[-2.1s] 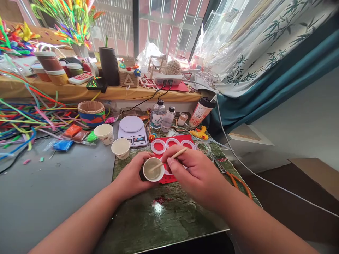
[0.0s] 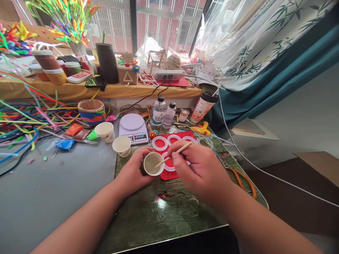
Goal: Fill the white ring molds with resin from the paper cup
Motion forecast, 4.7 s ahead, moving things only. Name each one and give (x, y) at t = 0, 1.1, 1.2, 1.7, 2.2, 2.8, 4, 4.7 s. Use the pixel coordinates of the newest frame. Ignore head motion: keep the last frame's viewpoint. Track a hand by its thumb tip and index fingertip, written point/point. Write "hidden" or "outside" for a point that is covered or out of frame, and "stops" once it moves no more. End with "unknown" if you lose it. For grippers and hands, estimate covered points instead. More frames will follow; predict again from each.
wooden stirring stick: (173, 155) (187, 149) (190, 150) (183, 156) (198, 153) (220, 156) (181, 155) (183, 146)
right hand: (174, 153)/(168, 162) (189, 148)/(177, 154) (190, 149)/(180, 153) (182, 157)/(173, 164) (194, 153)/(184, 159) (205, 156)/(196, 160) (180, 158)/(173, 168) (179, 146)/(172, 153)

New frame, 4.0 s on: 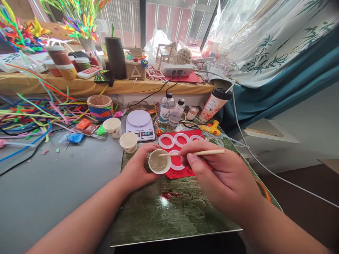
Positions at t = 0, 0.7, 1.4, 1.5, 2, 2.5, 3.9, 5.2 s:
wooden stirring stick: (191, 154) (193, 144) (188, 146) (185, 150) (183, 152) (185, 145) (181, 147) (229, 161)
right hand: (190, 156)/(182, 167) (189, 145)/(181, 151) (186, 147)/(178, 153) (186, 148)/(177, 154) (183, 149)/(174, 155) (181, 147)/(174, 151) (180, 149)/(174, 156) (211, 158)/(202, 161)

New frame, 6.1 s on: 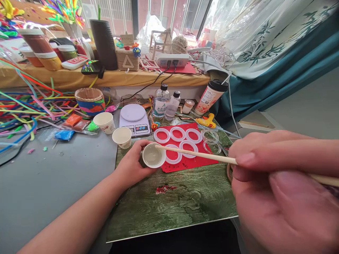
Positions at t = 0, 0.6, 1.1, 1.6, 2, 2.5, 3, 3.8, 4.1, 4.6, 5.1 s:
paper cup of resin: (154, 155) (153, 157) (152, 159) (153, 160) (154, 160) (154, 158) (156, 159) (152, 152) (150, 149) stops
wooden stirring stick: hidden hidden hidden hidden (226, 153) (230, 146) (193, 140) (189, 144) (193, 145) (187, 156) (186, 157)
left hand: (158, 164)/(153, 145) (158, 165)/(153, 144) (161, 169)/(151, 145) (161, 170)/(152, 146) (160, 169)/(154, 148) (161, 169)/(154, 148) (160, 170)/(154, 149) (155, 161)/(150, 142) (154, 158)/(148, 140) (153, 155)/(145, 140) (150, 154)/(145, 140)

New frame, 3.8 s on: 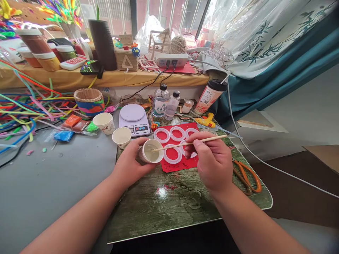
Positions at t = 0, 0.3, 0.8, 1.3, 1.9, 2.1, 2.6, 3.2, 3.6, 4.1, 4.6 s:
paper cup of resin: (152, 152) (150, 149) (148, 148) (148, 149) (148, 149) (148, 149) (152, 152) (152, 158) stops
wooden stirring stick: (190, 143) (194, 144) (188, 156) (186, 157) (187, 159) (184, 162) (187, 147) (177, 150) (180, 149) (178, 147) (180, 142)
left hand: (155, 161)/(150, 142) (154, 158)/(148, 140) (153, 155)/(145, 140) (150, 154)/(145, 140) (151, 155)/(145, 140) (151, 155)/(145, 141) (156, 160)/(151, 143) (158, 167)/(151, 151) stops
right hand: (192, 140)/(187, 143) (195, 142)/(189, 144) (187, 156)/(181, 154) (190, 157)/(183, 158) (191, 160)/(182, 160) (188, 165)/(180, 163) (184, 147)/(178, 157) (177, 141)/(176, 157) (177, 140)/(176, 156) (176, 138)/(177, 154) (176, 137)/(177, 154)

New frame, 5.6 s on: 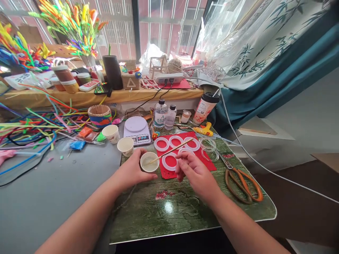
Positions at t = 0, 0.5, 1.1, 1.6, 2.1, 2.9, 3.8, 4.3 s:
thin iridescent strip: hidden (133, 182) (124, 195) (172, 217) (140, 213) (135, 207) (142, 213) (157, 203)
left hand: (156, 175)/(148, 156) (136, 182)/(131, 182) (125, 195)/(122, 205) (165, 225)/(162, 240) (146, 202)/(138, 216) (141, 198)/(132, 211) (159, 193)/(144, 200) (152, 203)/(147, 213)
right hand: (178, 158)/(176, 160) (188, 190)/(180, 192) (186, 198)/(176, 197) (177, 222)/(168, 212) (171, 196)/(171, 187) (189, 183)/(186, 188) (206, 200)/(203, 200) (157, 199)/(158, 193)

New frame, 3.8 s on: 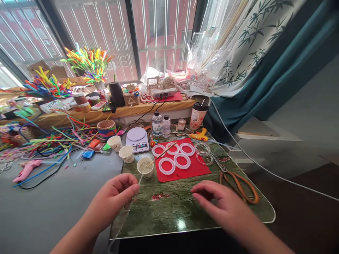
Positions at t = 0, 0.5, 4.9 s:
thin iridescent strip: (132, 200) (147, 197) (139, 194)
left hand: (145, 185)/(135, 192) (144, 198)/(140, 207) (142, 170)/(135, 181)
right hand: (190, 196)/(190, 198) (143, 189)/(149, 190) unknown

